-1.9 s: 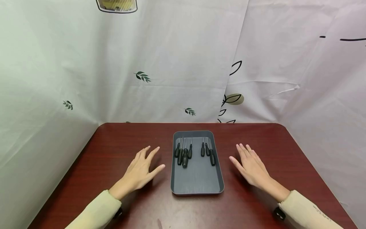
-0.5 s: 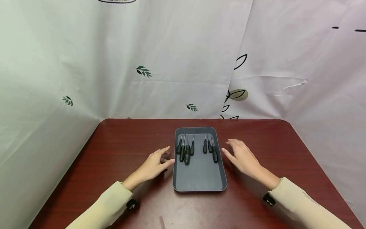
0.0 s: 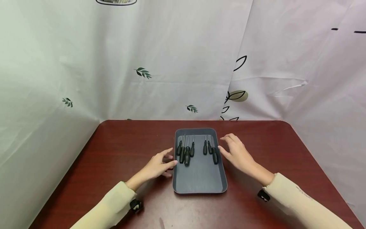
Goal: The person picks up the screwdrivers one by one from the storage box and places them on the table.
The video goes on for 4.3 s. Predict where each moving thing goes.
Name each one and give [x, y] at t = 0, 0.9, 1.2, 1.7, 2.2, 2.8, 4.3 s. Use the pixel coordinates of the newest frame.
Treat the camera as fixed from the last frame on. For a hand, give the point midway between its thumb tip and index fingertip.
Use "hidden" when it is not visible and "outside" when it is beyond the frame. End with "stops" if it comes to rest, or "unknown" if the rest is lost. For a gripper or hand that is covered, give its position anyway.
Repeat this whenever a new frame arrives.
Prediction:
right hand: [218, 144] [202, 147] [199, 148] [194, 148] [191, 148] stops

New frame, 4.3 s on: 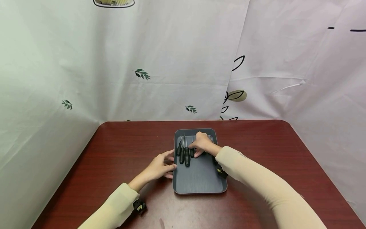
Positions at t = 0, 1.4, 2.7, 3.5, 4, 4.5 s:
small black screwdriver: [192, 149] [194, 147] [194, 146] [196, 146] [197, 144] [201, 144]
right hand: [189, 148] [190, 145] [190, 145] [192, 145] [194, 144] [197, 143]

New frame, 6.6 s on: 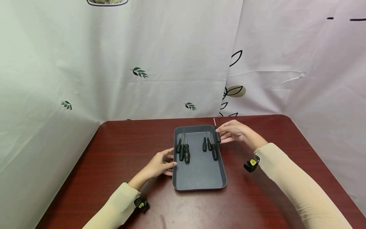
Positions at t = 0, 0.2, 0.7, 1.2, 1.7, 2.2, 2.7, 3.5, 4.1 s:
small black screwdriver: [217, 133] [220, 133] [223, 135] [227, 139] [229, 141] [231, 142] stops
right hand: [214, 132] [217, 133] [220, 134] [225, 138] [227, 141] stops

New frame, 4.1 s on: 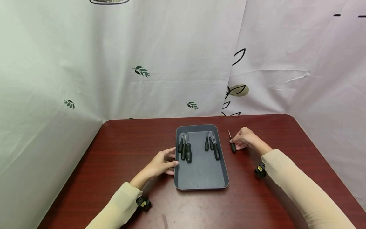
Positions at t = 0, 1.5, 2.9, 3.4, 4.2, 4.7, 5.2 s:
right hand: [230, 143] [229, 136] [208, 134] [202, 138] [197, 142] [193, 143] [190, 145]

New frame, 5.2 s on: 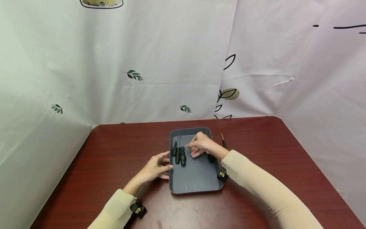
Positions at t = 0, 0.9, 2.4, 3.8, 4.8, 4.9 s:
right hand: [184, 148] [179, 153] [179, 156] [181, 153] [183, 151] [183, 151]

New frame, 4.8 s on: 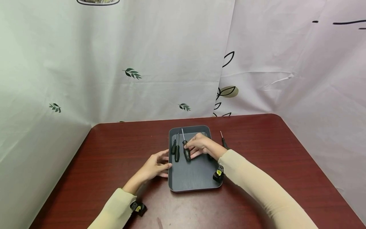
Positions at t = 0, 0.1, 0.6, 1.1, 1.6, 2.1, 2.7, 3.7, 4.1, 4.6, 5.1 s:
large black screwdriver: [186, 147] [187, 147] [188, 145] [191, 143] [195, 142] [200, 141] [208, 139] [222, 136] [229, 136] [234, 137] [238, 137]
right hand: [182, 149] [182, 149] [184, 148] [188, 146] [192, 143] [198, 141] [205, 140] [221, 137] [228, 137] [235, 137] [238, 138]

